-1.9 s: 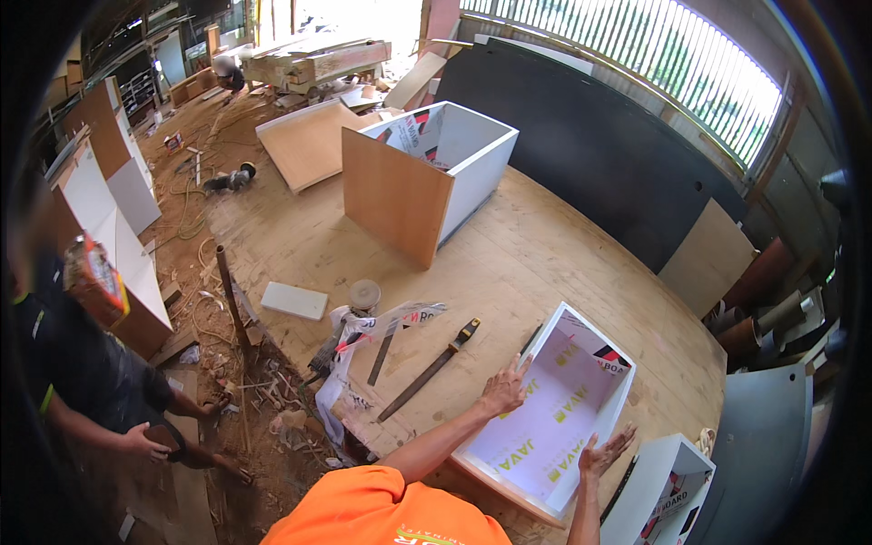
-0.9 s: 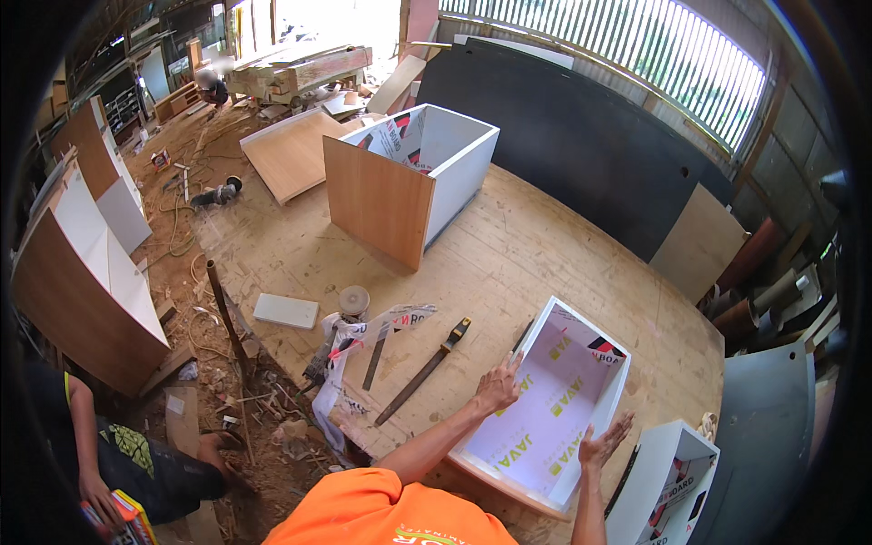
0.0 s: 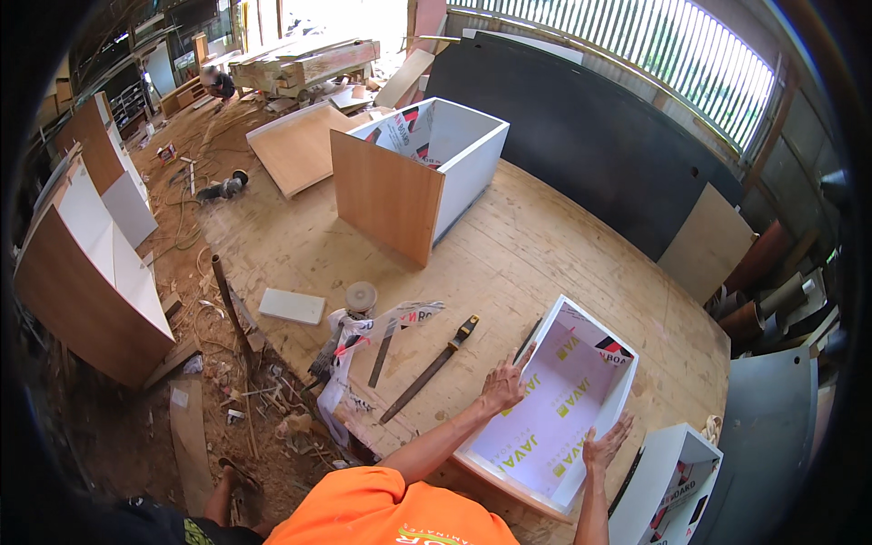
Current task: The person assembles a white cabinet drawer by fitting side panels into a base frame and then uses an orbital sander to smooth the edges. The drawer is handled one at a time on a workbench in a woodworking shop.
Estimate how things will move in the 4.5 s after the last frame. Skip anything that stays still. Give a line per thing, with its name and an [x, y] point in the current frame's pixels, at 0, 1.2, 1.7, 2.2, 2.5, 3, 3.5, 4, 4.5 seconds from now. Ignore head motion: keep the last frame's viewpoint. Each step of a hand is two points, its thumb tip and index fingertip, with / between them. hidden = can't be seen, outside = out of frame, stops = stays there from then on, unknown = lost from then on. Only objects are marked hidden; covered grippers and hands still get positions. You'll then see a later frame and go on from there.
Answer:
left hand: [521, 382]/[529, 340] [522, 383]/[532, 347] [518, 381]/[531, 348] [516, 377]/[524, 346] [514, 377]/[521, 346] [509, 426]/[510, 416] [502, 489]/[505, 482] [522, 496]/[521, 488] [514, 494]/[512, 486]
right hand: [595, 431]/[629, 411] [594, 429]/[629, 410] [589, 430]/[626, 412] [590, 427]/[629, 412] [589, 426]/[625, 411] [589, 426]/[623, 412] [600, 419]/[622, 417] [611, 494]/[601, 490] [566, 510]/[565, 508]

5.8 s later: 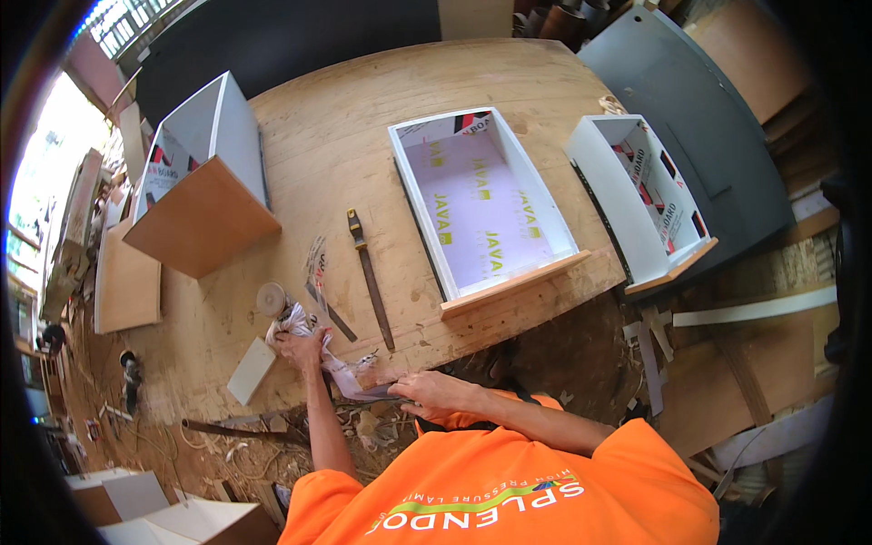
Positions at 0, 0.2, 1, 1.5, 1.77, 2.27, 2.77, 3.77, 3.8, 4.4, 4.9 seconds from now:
cloth-wrapped disc sander: [290, 324] [290, 325] [270, 336] [329, 394] [394, 405] [457, 382] [578, 333] [659, 234] [661, 230] [656, 219] [630, 220]
left hand: [322, 325]/[274, 332] [308, 313]/[278, 327] [289, 332]/[275, 322] [345, 393]/[336, 380] [414, 407]/[401, 393] [463, 384]/[455, 368] [571, 329]/[559, 327] [661, 305]/[635, 265] [666, 302]/[639, 264] [657, 325]/[636, 297] [669, 301]/[635, 292]
right hand: [406, 407]/[397, 390] [417, 396]/[416, 376] [433, 380]/[434, 356] [384, 407]/[370, 366] [394, 411]/[371, 373] [475, 380]/[436, 360] [574, 349]/[547, 326] [666, 254]/[629, 256] [670, 251]/[632, 254] [648, 234]/[639, 232] [622, 240]/[618, 224]

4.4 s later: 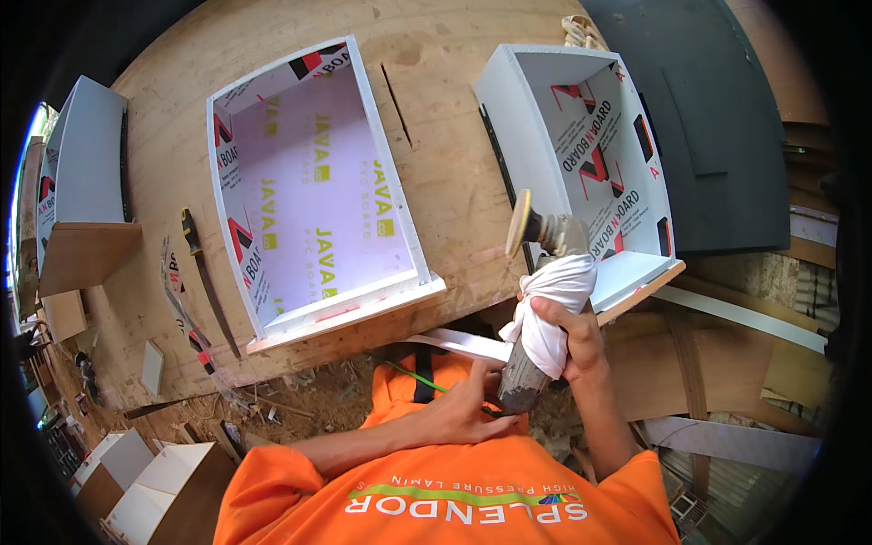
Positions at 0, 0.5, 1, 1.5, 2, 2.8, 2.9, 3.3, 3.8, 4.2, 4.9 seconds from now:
cloth-wrapped disc sander: [552, 293] [518, 270] [523, 301] [507, 302] [501, 303] [507, 313] [505, 314] [519, 313] [513, 312] [504, 316] [504, 310]
left hand: [515, 417]/[504, 363] [560, 373]/[517, 341] [392, 332]/[383, 314] [368, 326]/[373, 286] stops
right hand: [536, 302]/[531, 279] [497, 286]/[509, 243] [514, 319]/[517, 277] [506, 321]/[513, 281] [504, 323]/[508, 279] [507, 334]/[510, 297] [508, 335]/[511, 298] [519, 335]/[521, 299] [510, 334]/[517, 299] stops

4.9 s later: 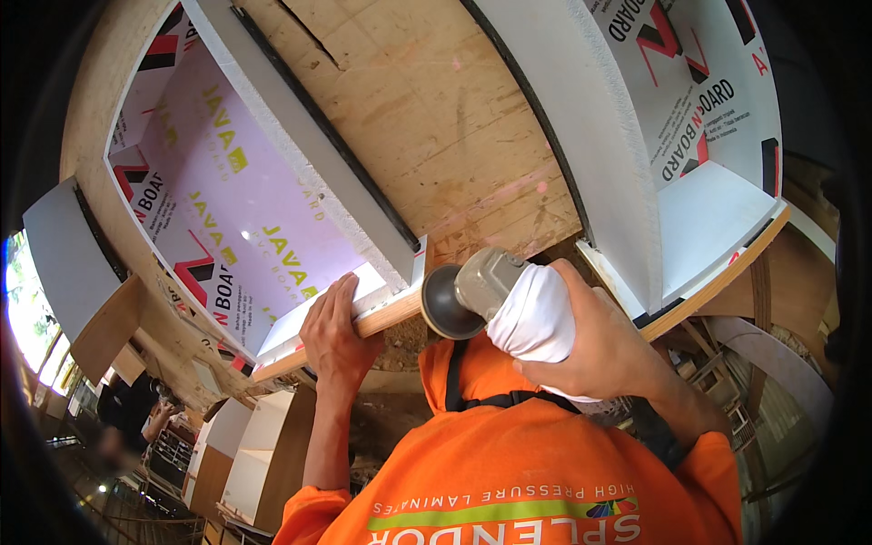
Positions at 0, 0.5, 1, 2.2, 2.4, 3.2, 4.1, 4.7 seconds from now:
white drawer with lilac JAVA-printed base: [245, 193] [233, 207] [226, 225] [302, 181] stops
cloth-wrapped disc sander: [527, 313] [590, 355] [606, 422] [518, 468] [459, 465] [358, 411] [346, 390] [340, 386]
left hand: [365, 316]/[354, 278] [426, 302]/[421, 280] [418, 308]/[413, 282] [442, 467]/[443, 425] [458, 491]/[457, 447] [361, 441]/[367, 407] [358, 414]/[356, 392] [354, 408]/[352, 388]
right hand: [527, 360]/[543, 279] [565, 407]/[588, 319] [576, 447]/[616, 383] [507, 479]/[503, 448] [441, 485]/[458, 459] [354, 422]/[374, 410] [342, 406]/[366, 393] [336, 403]/[361, 390]

